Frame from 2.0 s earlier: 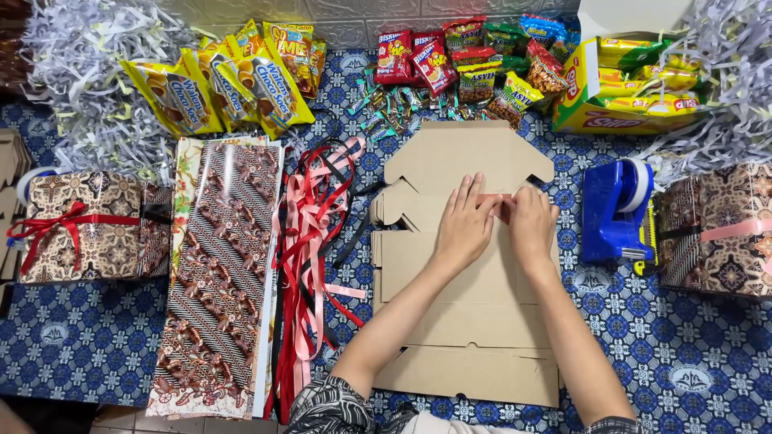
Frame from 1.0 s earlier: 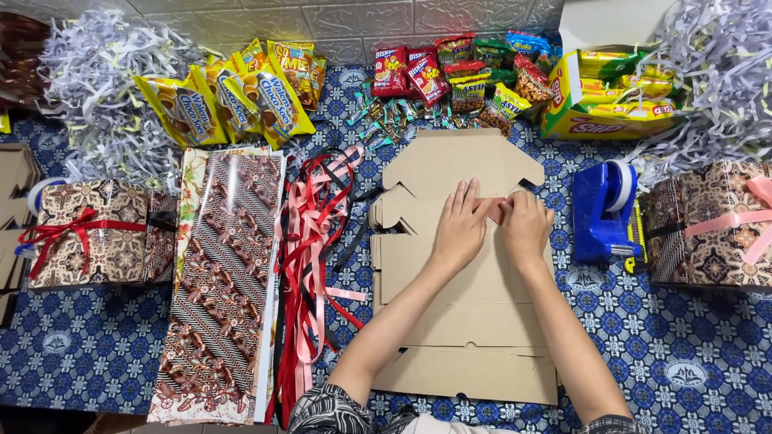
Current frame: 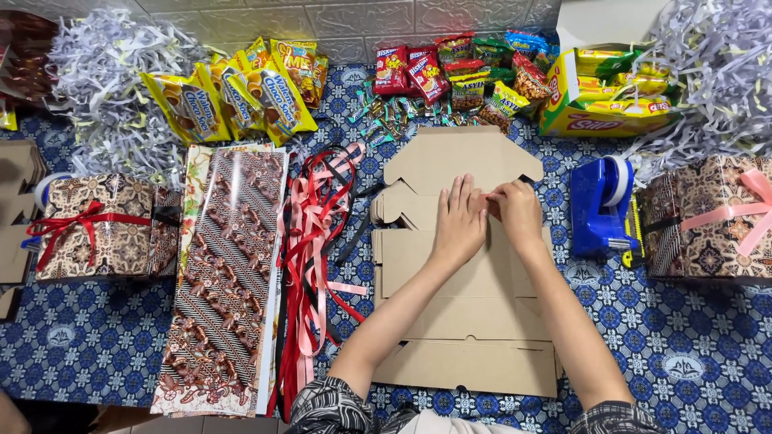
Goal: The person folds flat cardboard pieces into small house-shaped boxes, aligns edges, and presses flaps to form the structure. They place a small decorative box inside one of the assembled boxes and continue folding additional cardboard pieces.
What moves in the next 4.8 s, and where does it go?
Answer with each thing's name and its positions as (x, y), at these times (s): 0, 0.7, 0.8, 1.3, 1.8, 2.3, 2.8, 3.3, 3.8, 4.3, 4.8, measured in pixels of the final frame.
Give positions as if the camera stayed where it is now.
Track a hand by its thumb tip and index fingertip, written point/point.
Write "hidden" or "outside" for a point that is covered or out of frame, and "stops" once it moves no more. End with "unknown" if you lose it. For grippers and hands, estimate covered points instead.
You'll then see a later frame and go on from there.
left hand: (486, 212)/(479, 193) (485, 212)/(480, 193) (484, 212)/(480, 194) (483, 212)/(479, 193) (484, 211)/(478, 193) (458, 212)/(472, 193) (446, 208)/(452, 187) (431, 205)/(435, 209) (409, 220)/(397, 200) (445, 222)/(435, 202) (425, 241)/(421, 221)
right hand: (489, 196)/(497, 196) (507, 219)/(496, 219) (496, 211)/(491, 213) (495, 204)/(486, 198) (504, 215)/(496, 219) (504, 199)/(499, 184) (484, 205)/(492, 177) (486, 206)/(504, 182) (487, 207)/(505, 183) (480, 208)/(489, 186) (456, 224)/(447, 214)

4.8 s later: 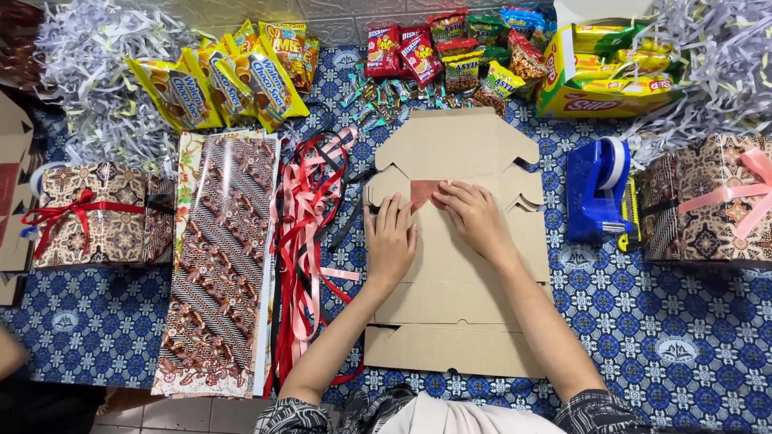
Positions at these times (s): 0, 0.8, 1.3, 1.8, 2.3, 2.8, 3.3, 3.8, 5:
left hand: (415, 225)/(410, 206) (415, 224)/(409, 213) (412, 225)/(408, 216) (409, 228)/(408, 216) (412, 229)/(407, 218) (412, 228)/(407, 218) (412, 228)/(408, 217) (410, 230)/(405, 215) (415, 241)/(409, 212)
right hand: (446, 209)/(437, 198) (415, 210)/(433, 197) (407, 213)/(430, 193) (409, 207)/(422, 202) (409, 193)/(417, 193) (406, 178)/(413, 174) (406, 182)/(414, 179) (413, 214)/(419, 207) (468, 247)/(475, 220)

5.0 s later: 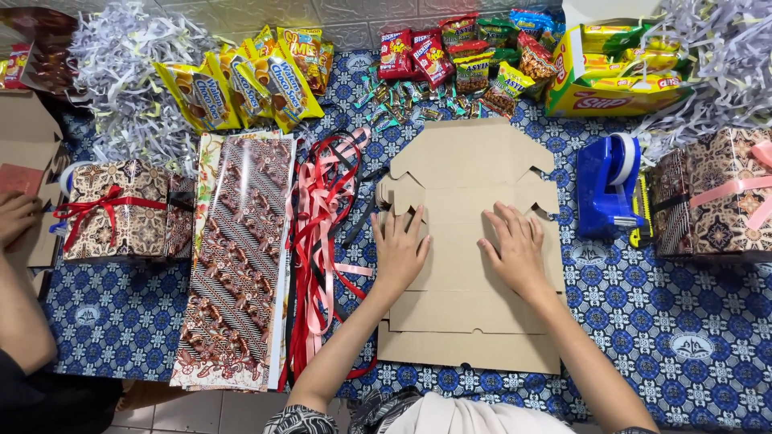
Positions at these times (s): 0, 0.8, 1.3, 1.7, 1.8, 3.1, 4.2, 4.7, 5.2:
left hand: (428, 236)/(422, 207) (430, 246)/(425, 217) (448, 248)/(451, 230) (490, 206)/(498, 171) (493, 206)/(493, 173) (497, 204)/(502, 177) (496, 205)/(499, 174) (493, 212)/(475, 162) (474, 201)/(475, 183)
right hand: (480, 242)/(486, 216) (537, 147)/(523, 157) (496, 177)/(495, 168) (502, 178)/(496, 169) (503, 179)/(494, 166) (510, 162)/(517, 163) (504, 185)/(516, 184) (495, 210)/(492, 196) (484, 183)/(486, 164)

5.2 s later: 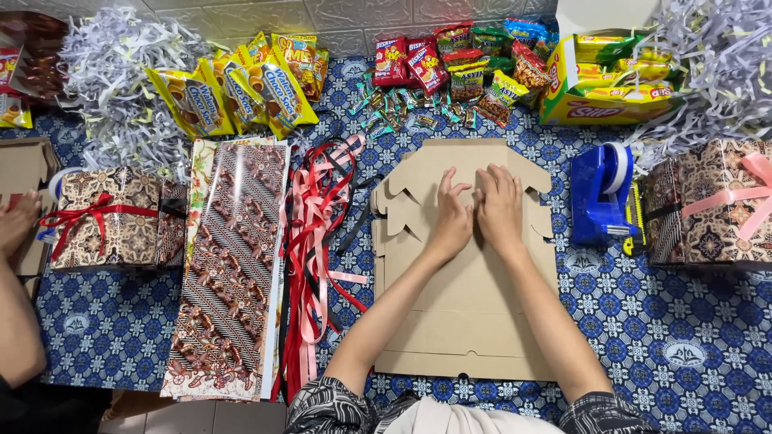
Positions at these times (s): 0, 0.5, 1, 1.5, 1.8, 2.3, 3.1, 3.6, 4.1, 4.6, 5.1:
left hand: (469, 209)/(470, 190) (413, 183)/(395, 161) (444, 182)/(428, 171) (439, 203)/(439, 186) (424, 218)/(423, 200) (420, 225)/(420, 209) (419, 223)/(422, 204) (419, 224)/(421, 205) (418, 221)/(421, 205) (421, 221)/(424, 211) (425, 215)/(438, 196)
right hand: (479, 191)/(481, 172) (471, 191)/(478, 164) (470, 190)/(477, 165) (475, 205)/(444, 187) (474, 202)/(445, 189) (418, 198)/(427, 193) (416, 169)/(424, 168) (418, 146)/(426, 148) (417, 162)/(428, 163) (436, 235)/(436, 213) (450, 275)/(449, 243)

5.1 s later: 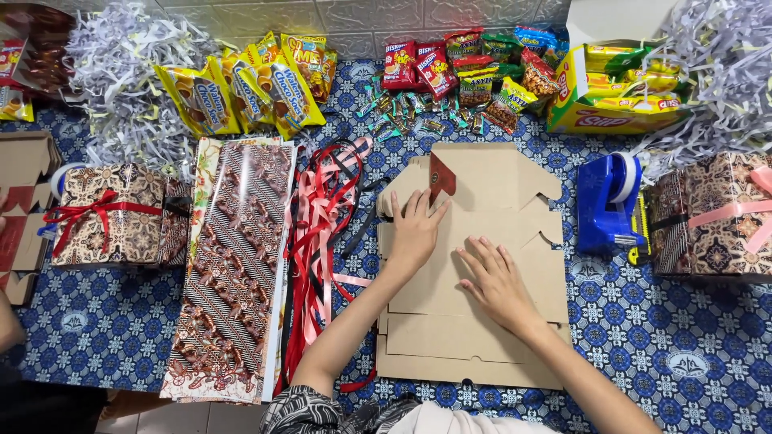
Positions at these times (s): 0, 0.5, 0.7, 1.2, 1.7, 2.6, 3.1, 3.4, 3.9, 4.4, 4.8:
flat brown die-cut cardboard box blank: (474, 262) (476, 254) (473, 252) (470, 254) (458, 232) (469, 267) (468, 276) (473, 273) (469, 281) stops
left hand: (433, 220)/(446, 201) (443, 215)/(430, 178) (440, 211)/(422, 174) (441, 214)/(411, 176) (411, 189)/(384, 159) (429, 227)/(402, 182) (432, 249)/(419, 205) (425, 254)/(417, 220) (461, 241)/(466, 222) (500, 211)/(499, 187) (481, 211)/(470, 186)
right hand: (458, 281)/(456, 249) (448, 344)/(437, 280) (445, 348)/(434, 288) (514, 227)/(529, 199) (562, 238)/(526, 215) (538, 303)/(544, 272) (518, 198)/(518, 178) (501, 187)/(497, 175) (501, 195)/(496, 184) (498, 213)/(497, 194) (498, 208)/(495, 188)

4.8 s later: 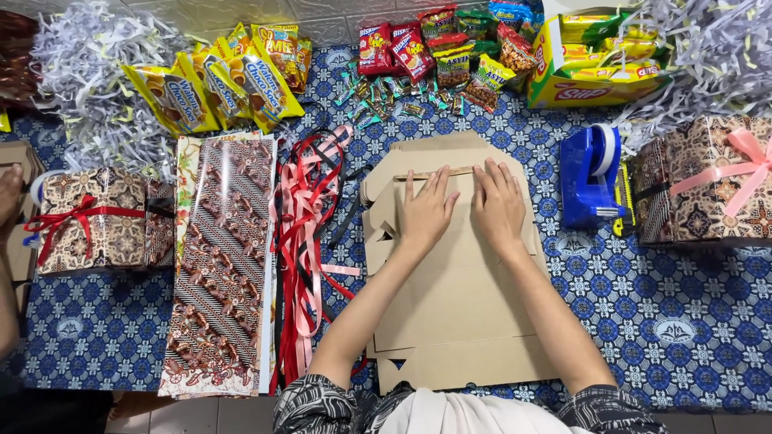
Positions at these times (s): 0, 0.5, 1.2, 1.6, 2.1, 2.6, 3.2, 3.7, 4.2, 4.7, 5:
flat brown die-cut cardboard box blank: (454, 265) (452, 265) (452, 263) (453, 263) (452, 266) (454, 266) (450, 266) (448, 264) (454, 267) (454, 244) (456, 218)
left hand: (461, 192)/(449, 168) (412, 200)/(411, 180) (410, 203)/(408, 184) (408, 200)/(409, 178) (410, 199)/(411, 179) (463, 199)/(453, 175) (410, 196)/(391, 171) (409, 197)/(392, 171) (384, 217)/(358, 196) (390, 269)/(398, 261) (387, 262)/(381, 253)
right hand: (479, 188)/(475, 169) (478, 187)/(477, 170) (398, 187)/(405, 155) (410, 186)/(424, 154) (469, 188)/(480, 156) (462, 193)/(457, 173) (462, 194)/(470, 164) (443, 167)/(447, 167) (460, 160)/(460, 165) (469, 120)/(473, 124) (472, 85)/(465, 91)

